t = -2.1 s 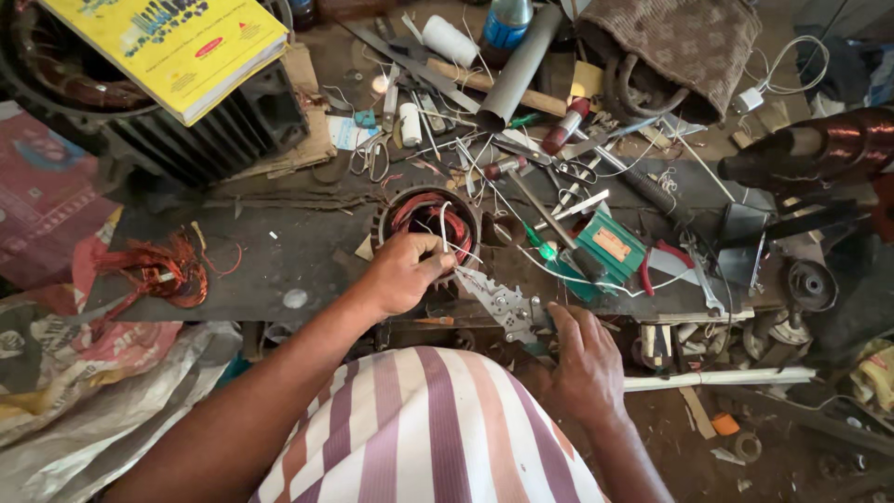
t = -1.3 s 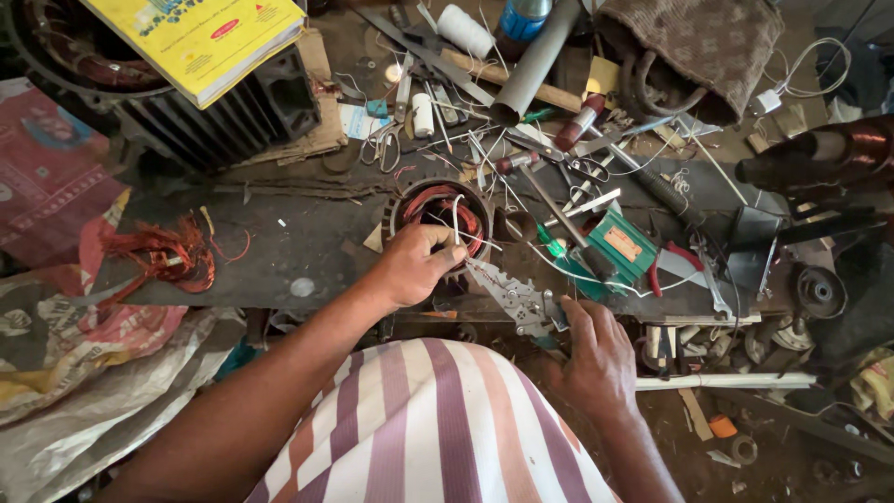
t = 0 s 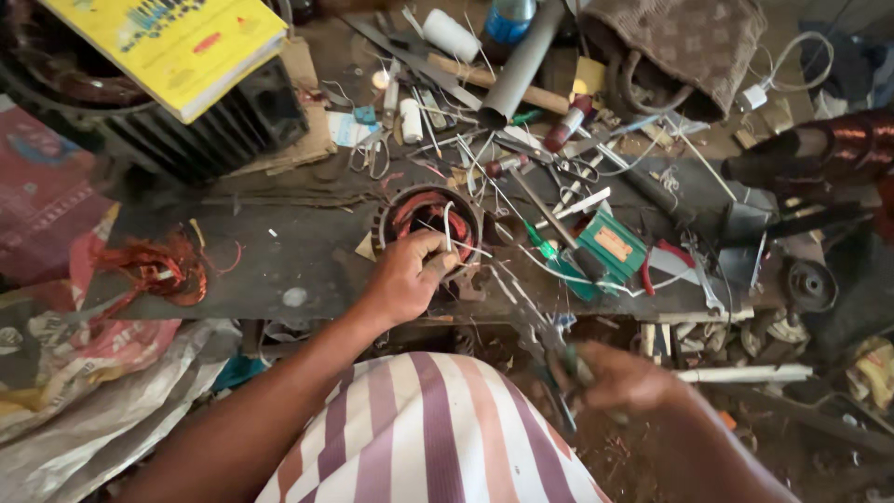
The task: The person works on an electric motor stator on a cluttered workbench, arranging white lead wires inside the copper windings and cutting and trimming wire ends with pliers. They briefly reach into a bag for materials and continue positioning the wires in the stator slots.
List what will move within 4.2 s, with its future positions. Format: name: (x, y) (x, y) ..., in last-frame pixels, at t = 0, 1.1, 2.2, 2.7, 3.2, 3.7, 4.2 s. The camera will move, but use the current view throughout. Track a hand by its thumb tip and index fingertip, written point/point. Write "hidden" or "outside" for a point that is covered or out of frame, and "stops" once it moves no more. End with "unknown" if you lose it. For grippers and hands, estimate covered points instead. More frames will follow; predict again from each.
wire stripper pliers with green handles: (542, 338) (615, 313) (516, 296) (517, 294) (520, 294) (523, 294) (526, 338)
white sleeved lead wire: (447, 224) (431, 206) (437, 226) (438, 227) (438, 229) (443, 227) (452, 231)
left hand: (455, 260)/(451, 261) (449, 243)/(459, 208) (442, 262)/(444, 270) (443, 265)/(440, 272) (444, 269)/(442, 273) (452, 262)/(450, 268) (459, 271)/(456, 267)
right hand: (583, 404)/(555, 379) (610, 382)/(627, 333) (549, 331)/(548, 308) (549, 323)/(548, 304) (552, 323)/(553, 305) (555, 327)/(558, 310) (574, 386)/(554, 380)

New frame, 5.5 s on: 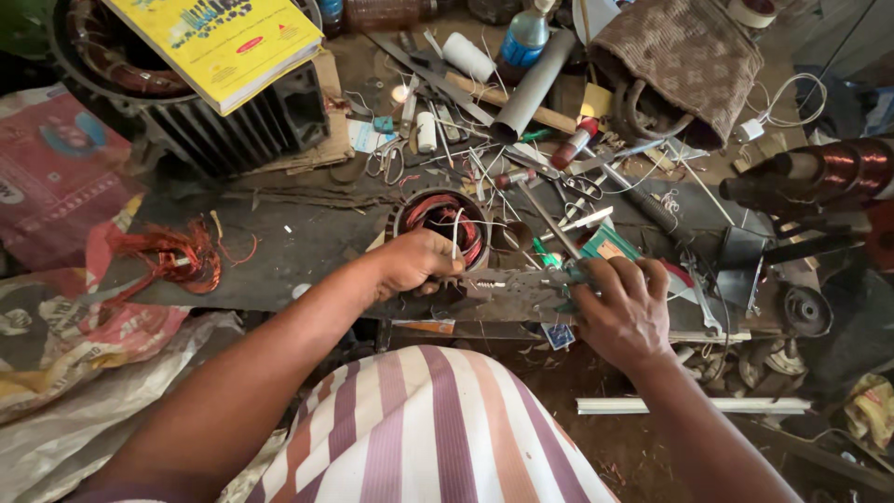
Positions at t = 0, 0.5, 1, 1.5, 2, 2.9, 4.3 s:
wire stripper pliers with green handles: (538, 296) (536, 297) (537, 298) (527, 337) (524, 349) (536, 331) (524, 298)
white sleeved lead wire: (455, 231) (456, 233) (456, 233) (458, 233) (426, 225) (410, 221) (449, 230)
left hand: (461, 269)/(458, 276) (461, 272)/(457, 279) (462, 273)/(459, 280) (463, 269)/(463, 268) (427, 265)/(428, 271) (405, 257)/(411, 262) (450, 265)/(451, 270)
right hand: (580, 317)/(578, 291) (581, 321)/(581, 304) (582, 323)/(582, 307) (547, 390)/(559, 377) (559, 421)/(539, 411) (566, 407)/(566, 363) (557, 336)/(557, 307)

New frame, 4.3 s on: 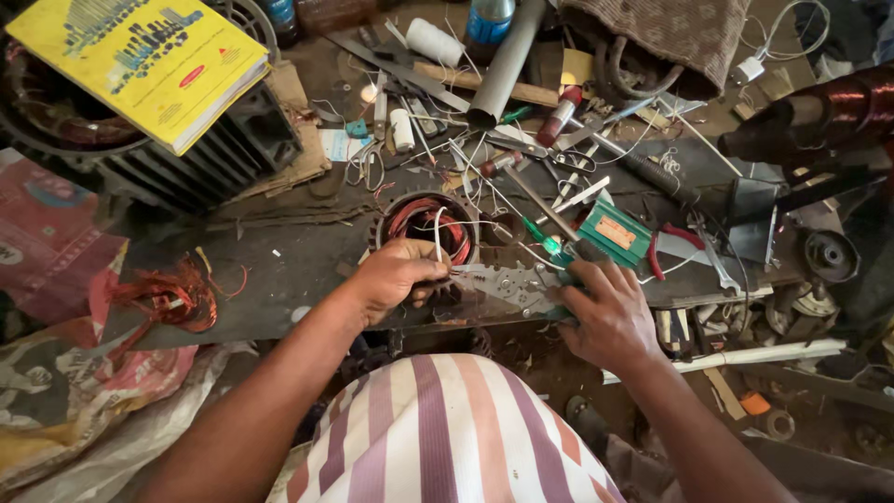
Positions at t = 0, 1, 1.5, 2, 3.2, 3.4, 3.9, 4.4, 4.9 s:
wire stripper pliers with green handles: (525, 291) (525, 298) (551, 309) (545, 304) (522, 281) (522, 287) (519, 287) (482, 298) (503, 320)
white sleeved lead wire: (437, 231) (444, 226) (456, 225) (425, 225) (435, 229) (435, 228) (435, 227) (407, 229) (420, 233)
left hand: (443, 267)/(446, 272) (453, 262)/(454, 262) (467, 265)/(465, 260) (434, 257)/(438, 261) (442, 264)/(444, 270) (443, 264)/(446, 271) (439, 266)/(443, 272) (418, 256)/(426, 257) (434, 269)/(426, 266)
right hand: (566, 325)/(561, 296) (570, 346)/(567, 316) (617, 340)/(589, 335) (591, 354)/(583, 315) (569, 306)/(567, 287) (564, 319)/(561, 294) (564, 321)/(558, 294) (543, 357)/(533, 320) (562, 371)/(550, 370)

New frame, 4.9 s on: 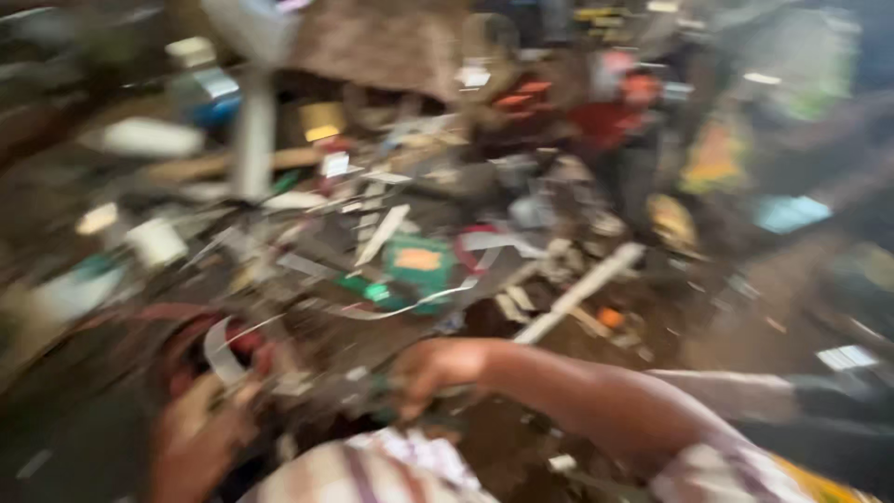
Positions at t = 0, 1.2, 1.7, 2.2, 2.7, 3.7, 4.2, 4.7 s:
wire stripper pliers with green handles: (342, 395) (374, 347) (367, 355) (375, 353) (302, 355) (262, 359) (299, 355) (282, 348)
white sleeved lead wire: (218, 349) (195, 341) (216, 333) (212, 330) (211, 332) (210, 327) (223, 326) (223, 323)
left hand: (250, 380)/(244, 378) (216, 372)/(224, 377) (242, 365)/(250, 371) (235, 357)/(248, 360) (234, 358)/(246, 360) (233, 363)/(248, 359) (235, 366)/(255, 352) (238, 363)/(251, 365)
right hand: (415, 413)/(408, 416) (449, 407)/(401, 402) (436, 414)/(385, 402) (432, 408)/(392, 393) (361, 405)/(330, 350) (326, 399)/(306, 361) (346, 396)/(308, 366) (339, 393)/(324, 357)

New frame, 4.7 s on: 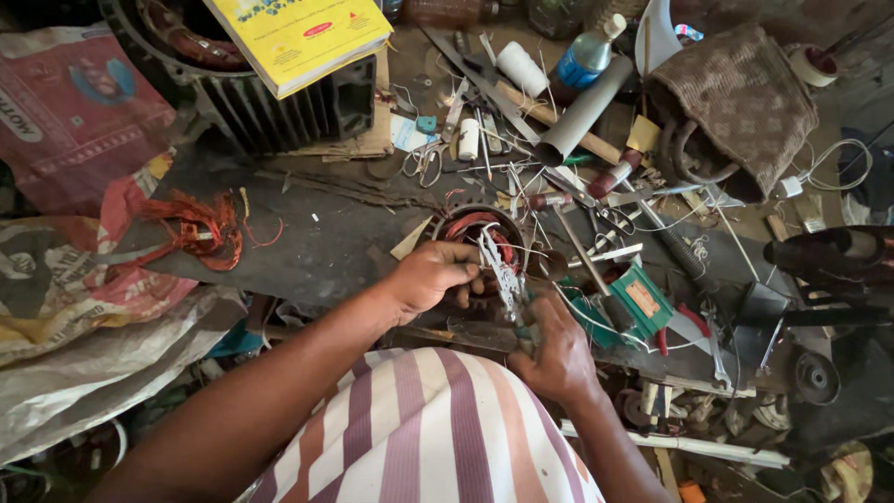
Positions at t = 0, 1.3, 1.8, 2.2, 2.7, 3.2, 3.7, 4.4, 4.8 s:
wire stripper pliers with green handles: (508, 285) (517, 281) (557, 270) (631, 303) (644, 317) (620, 276) (618, 268) (629, 286) (628, 286)
thin red wire piece: hidden hidden (448, 201) (444, 194) (440, 197) (438, 223) (441, 182) (388, 199) (388, 190)
left hand: (476, 271)/(481, 278) (492, 233)/(492, 230) (443, 248)/(442, 242) (431, 208)/(420, 211) (433, 207)/(427, 214) (444, 254)/(444, 254) (457, 228)/(465, 207) (455, 238)/(469, 211) (472, 244)/(455, 243)
right hand: (519, 351)/(532, 318) (537, 336)/(539, 304) (570, 335)/(583, 306) (616, 369)/(635, 344) (621, 382)/(643, 366) (621, 344)/(636, 315) (623, 338)/(634, 304) (629, 353)/(641, 323) (626, 354)/(640, 324)

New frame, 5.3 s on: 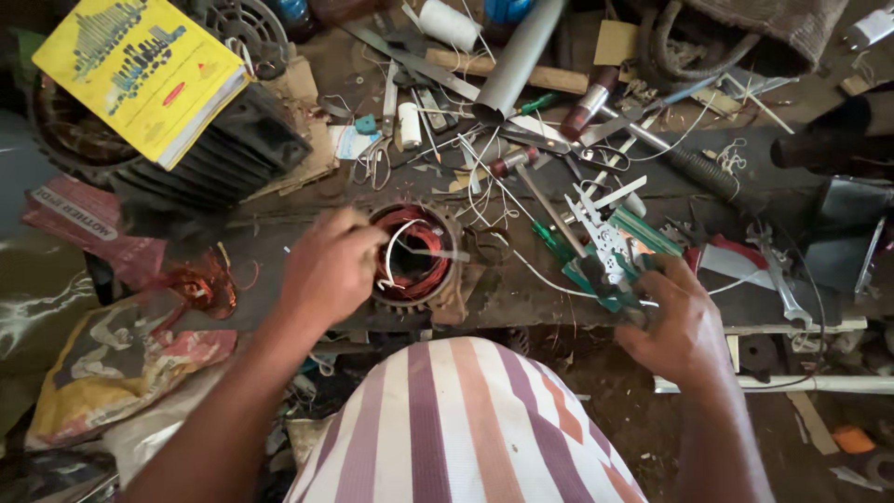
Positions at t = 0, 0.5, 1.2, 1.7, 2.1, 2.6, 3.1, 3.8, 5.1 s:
wire stripper pliers with green handles: (610, 249) (599, 197) (569, 202) stops
white sleeved lead wire: (391, 246) (380, 249) (373, 267) (376, 252) (377, 239) (356, 223) (353, 227) (345, 237) (362, 225)
left hand: (373, 255)/(383, 243) (394, 286)/(389, 283) (391, 287)/(397, 267) (382, 256)/(397, 254) (388, 256)/(378, 237) (365, 217)/(360, 223) (359, 220)/(357, 224) (371, 252)/(364, 229) (369, 239)/(372, 223)
right hand: (626, 326)/(639, 284) (630, 250)/(637, 216) (404, 275)/(376, 247) (393, 248)/(389, 237) (439, 201)/(429, 182) (393, 258)/(384, 220) (390, 264)/(393, 211) (378, 264)/(390, 212) (382, 273)/(388, 222)

